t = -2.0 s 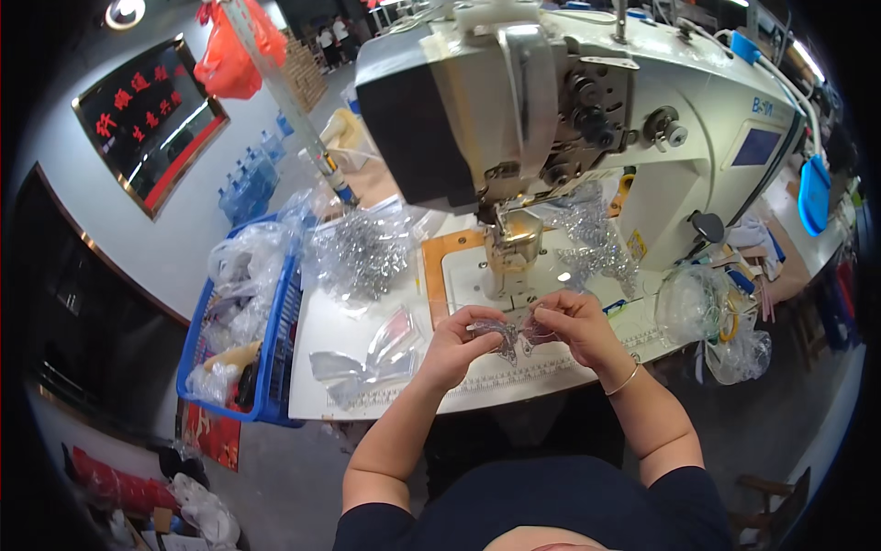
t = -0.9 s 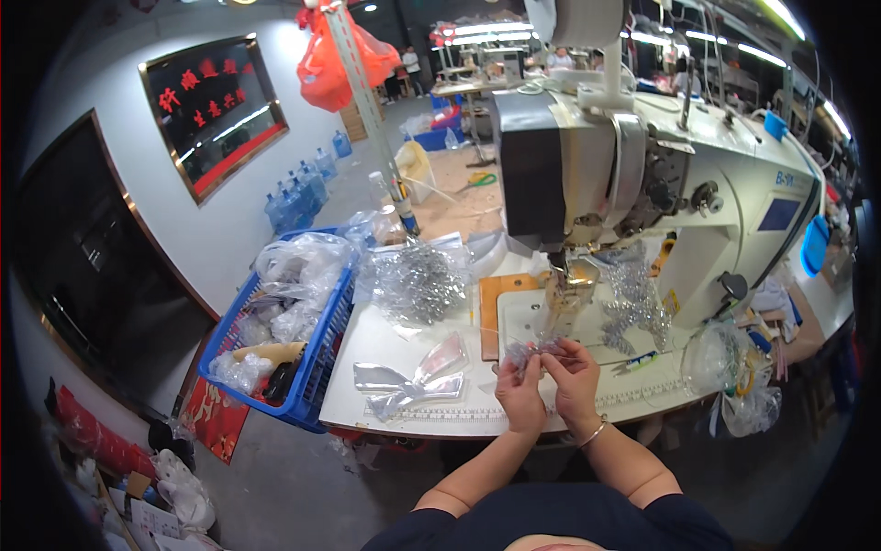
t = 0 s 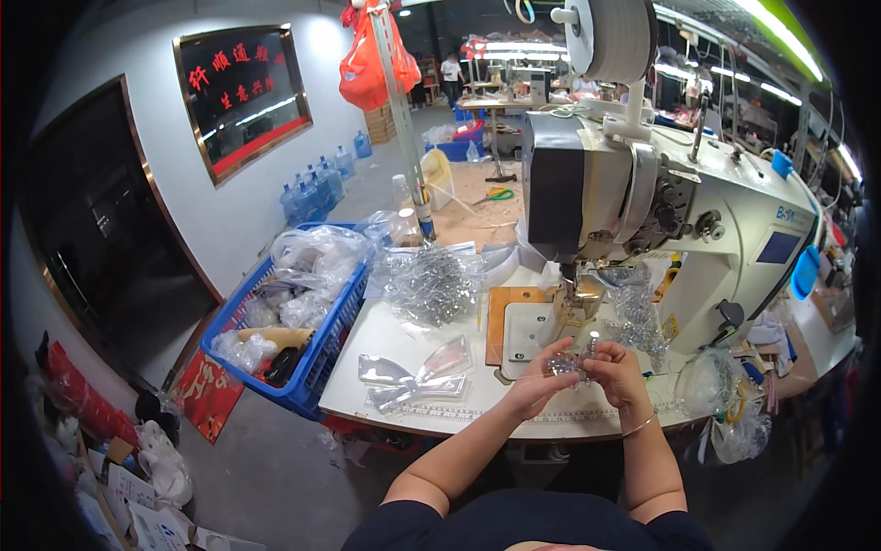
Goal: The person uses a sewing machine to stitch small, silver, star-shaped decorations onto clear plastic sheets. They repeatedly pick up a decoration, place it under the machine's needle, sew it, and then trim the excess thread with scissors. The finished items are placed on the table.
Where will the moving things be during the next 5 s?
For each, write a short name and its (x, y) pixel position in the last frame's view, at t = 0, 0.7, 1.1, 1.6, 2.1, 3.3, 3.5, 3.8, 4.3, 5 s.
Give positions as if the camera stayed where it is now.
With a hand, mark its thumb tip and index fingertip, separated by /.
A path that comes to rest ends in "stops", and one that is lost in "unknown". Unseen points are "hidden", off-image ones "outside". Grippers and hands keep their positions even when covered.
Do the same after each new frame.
silver decoration on clear plastic sheet: (570, 364) (571, 310) (571, 300) (571, 297) (569, 296) (580, 298) (568, 338) (529, 402) (530, 414) (528, 414)
blue and yellow thread snips: hidden hidden hidden hidden hidden hidden hidden (625, 382) (580, 411) (550, 420)
left hand: (572, 375)/(571, 341) (563, 304)/(563, 294) (561, 288)/(563, 276) (557, 285)/(562, 278) (553, 288)/(557, 272) (564, 281)/(564, 276) (562, 343)/(567, 331) (519, 427)/(535, 418) (514, 446)/(532, 432) (517, 444)/(534, 432)
right hand: (588, 365)/(593, 349) (593, 305)/(599, 301) (590, 292)/(592, 297) (589, 285)/(595, 292) (588, 289)/(594, 303) (596, 286)/(606, 302) (598, 347)/(604, 329) (635, 395)/(633, 376) (580, 425)/(582, 397) (557, 426)/(558, 414)

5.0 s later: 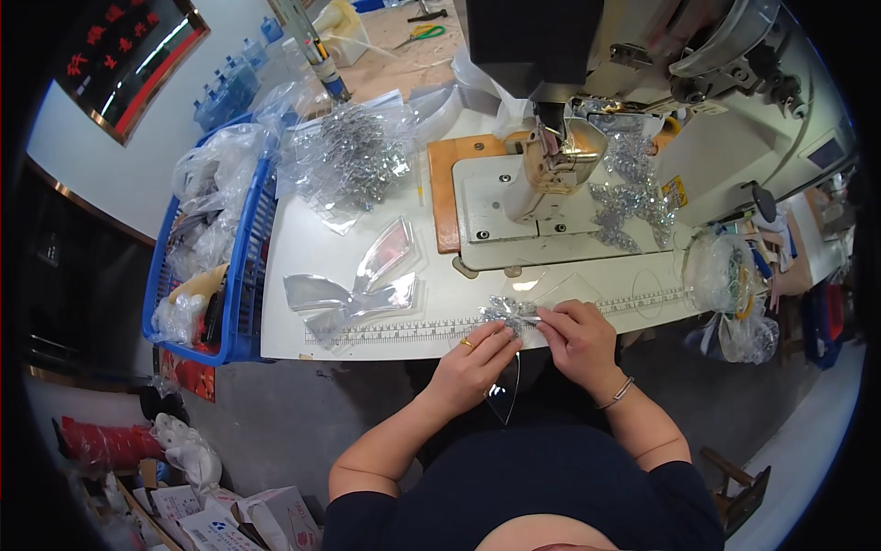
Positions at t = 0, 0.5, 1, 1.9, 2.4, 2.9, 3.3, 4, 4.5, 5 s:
silver decoration on clear plastic sheet: (507, 315) (505, 314) (484, 309) (478, 273) (480, 267) (464, 259) (443, 280) (445, 291) stops
blue and yellow thread snips: (535, 320) (529, 316) (626, 275) (653, 268) stops
left hand: (499, 356)/(518, 341) (498, 356)/(517, 340) (465, 316)/(474, 301) (464, 302)/(450, 266) (411, 307)/(458, 279) (439, 272)/(418, 244) (397, 303)/(400, 264) (400, 312)/(401, 275) (397, 317)/(404, 278) (387, 317)/(408, 272)
right hand: (546, 327)/(546, 313) (539, 323)/(539, 311) (621, 279)/(629, 263) (524, 290)/(545, 254) (516, 266)/(495, 258) (502, 247)/(496, 225) (483, 266)/(476, 251) (485, 275)/(479, 261) stops

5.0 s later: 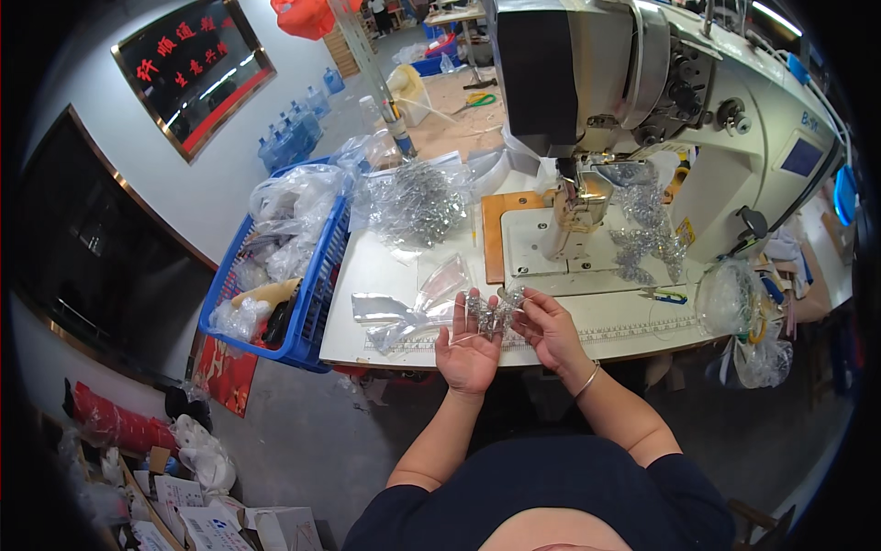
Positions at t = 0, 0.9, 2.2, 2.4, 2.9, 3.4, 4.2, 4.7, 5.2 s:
silver decoration on clear plastic sheet: (493, 313) (496, 312) (468, 293) (407, 184) (418, 191) (418, 191) (418, 191) hidden hidden
clear plastic sheet: hidden hidden hidden hidden hidden (427, 300) (431, 296) (531, 352) (547, 328)
right hand: (529, 303)/(522, 292) (555, 290)/(524, 292) (571, 319)/(568, 309) (560, 328)/(559, 319) (557, 340)/(556, 330) (562, 352)/(561, 340) (553, 359)/(553, 348) (549, 339)/(535, 302) (628, 266)/(637, 243)

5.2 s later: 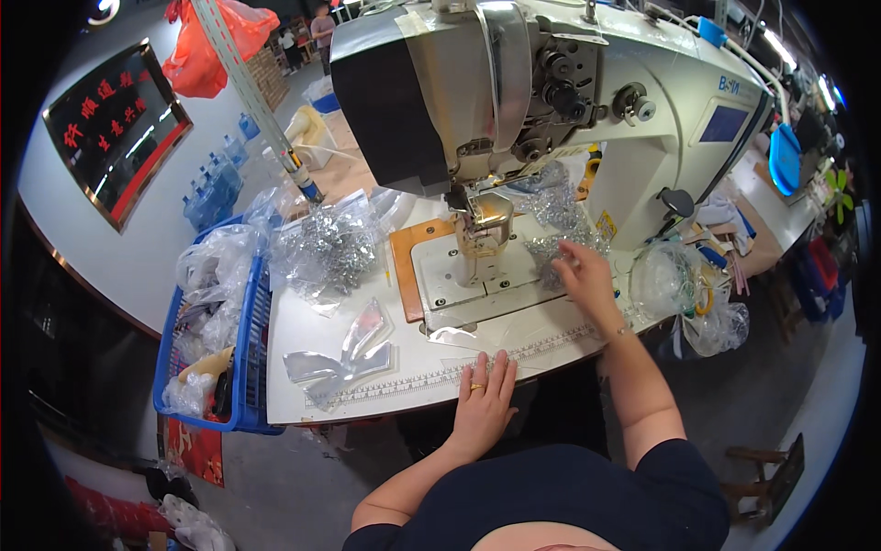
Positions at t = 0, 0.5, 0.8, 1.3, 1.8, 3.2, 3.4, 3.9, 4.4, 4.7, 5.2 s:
silver glitter decoration: (549, 258) (551, 276) (487, 350) (587, 314) (558, 372) (518, 375) (560, 329) (481, 372) (488, 359) (470, 350) (468, 363)
clear plastic sheet: (478, 353) (480, 350) (476, 349) (476, 348) (469, 355) (499, 380) (493, 379) (478, 378) (485, 367) (477, 366) (469, 374)
left hand: (515, 412)/(512, 365) (531, 409)/(520, 362) (482, 373)/(496, 358) (516, 383)/(511, 343) (501, 392)/(502, 363) (474, 385)/(497, 362) (446, 355)/(460, 338) (460, 371)/(480, 355) (493, 391)/(481, 350) (506, 399)/(482, 345) (458, 371)/(461, 342)
right hand: (548, 274)/(554, 249) (556, 263)/(556, 243) (511, 390)/(501, 380) (593, 321)/(591, 314) (572, 364)/(559, 355) (532, 365)/(531, 359) (572, 344)/(574, 335) (495, 367)/(495, 359) (497, 350)/(503, 330) (497, 362)/(488, 344) (490, 371)/(481, 351)

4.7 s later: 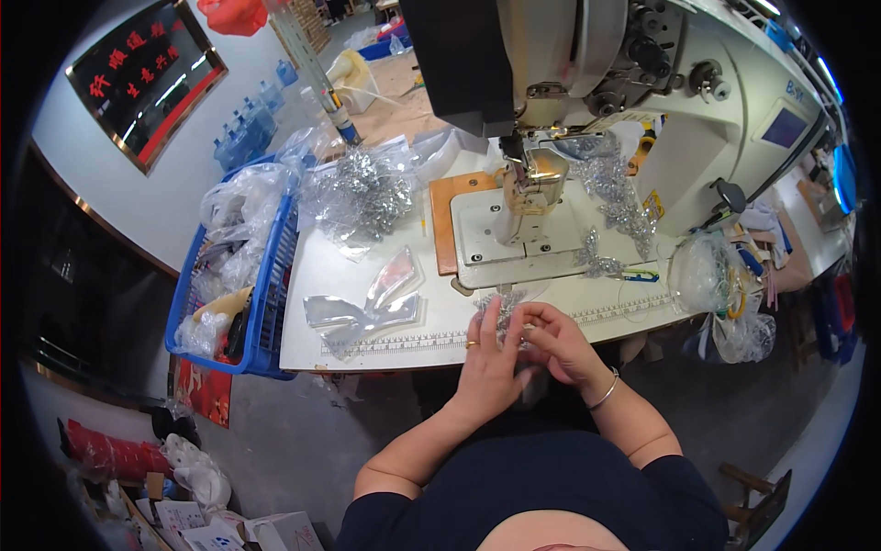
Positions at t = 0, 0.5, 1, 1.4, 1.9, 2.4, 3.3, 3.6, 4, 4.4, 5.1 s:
silver glitter decoration: (504, 313) (500, 326) (495, 332) (492, 337) (496, 342) (496, 342) (503, 334) (447, 294) (474, 299) (491, 298) (497, 320)
clear plastic sheet: (508, 331) (499, 338) (499, 348) (519, 360) (505, 357) (507, 357) (505, 348) (449, 302) (475, 306) (492, 308) (499, 333)
left hand: (531, 370)/(517, 308) (488, 334)/(495, 303) (480, 333)/(480, 302) (441, 326)/(482, 306) (429, 329)/(489, 308) (452, 340)/(493, 310) (499, 340)/(497, 304) (446, 299)/(430, 271) (473, 312)/(450, 282) (424, 341)/(470, 282) (463, 335)/(469, 298)
right hand: (530, 329)/(522, 309) (522, 338)/(516, 315) (510, 327)/(511, 319) (514, 325)/(514, 322) (507, 334)/(508, 329) (511, 336)/(512, 329) (511, 331)/(513, 323) (497, 363)/(501, 344) (489, 315)/(489, 304) (514, 301)/(517, 290) (514, 324)/(517, 310)

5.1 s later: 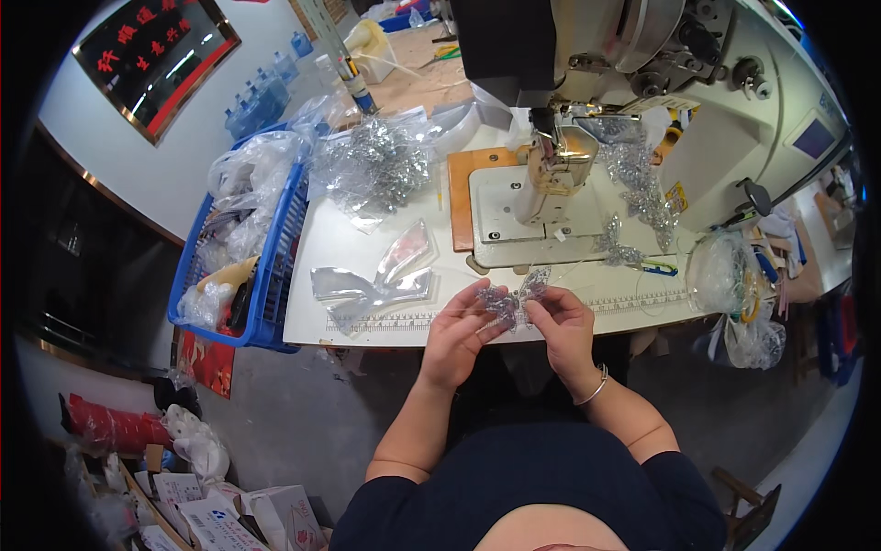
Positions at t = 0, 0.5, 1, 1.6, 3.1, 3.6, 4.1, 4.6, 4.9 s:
silver glitter decoration: (512, 302) (506, 306) (502, 309) (499, 305) (492, 309) (359, 143) (496, 312) (503, 308) (509, 306)
clear plastic sheet: (513, 315) (510, 319) (506, 319) (503, 318) (492, 320) (355, 143) (504, 345) (505, 322) (510, 318)
left hand: (477, 317)/(484, 278) (492, 319)/(491, 290) (496, 319)/(495, 297) (494, 317)/(491, 303) (478, 308)/(474, 303) (368, 141)/(365, 144) (491, 312)/(486, 303) (500, 314)/(494, 304) (500, 313)/(499, 300)
right hand: (529, 308)/(533, 293) (527, 306)/(526, 294) (522, 314)/(521, 301) (521, 308)/(525, 292) (536, 310)/(512, 288) (565, 296)/(554, 286) (561, 321)/(520, 297) (523, 312)/(518, 299) (522, 301)/(524, 298)

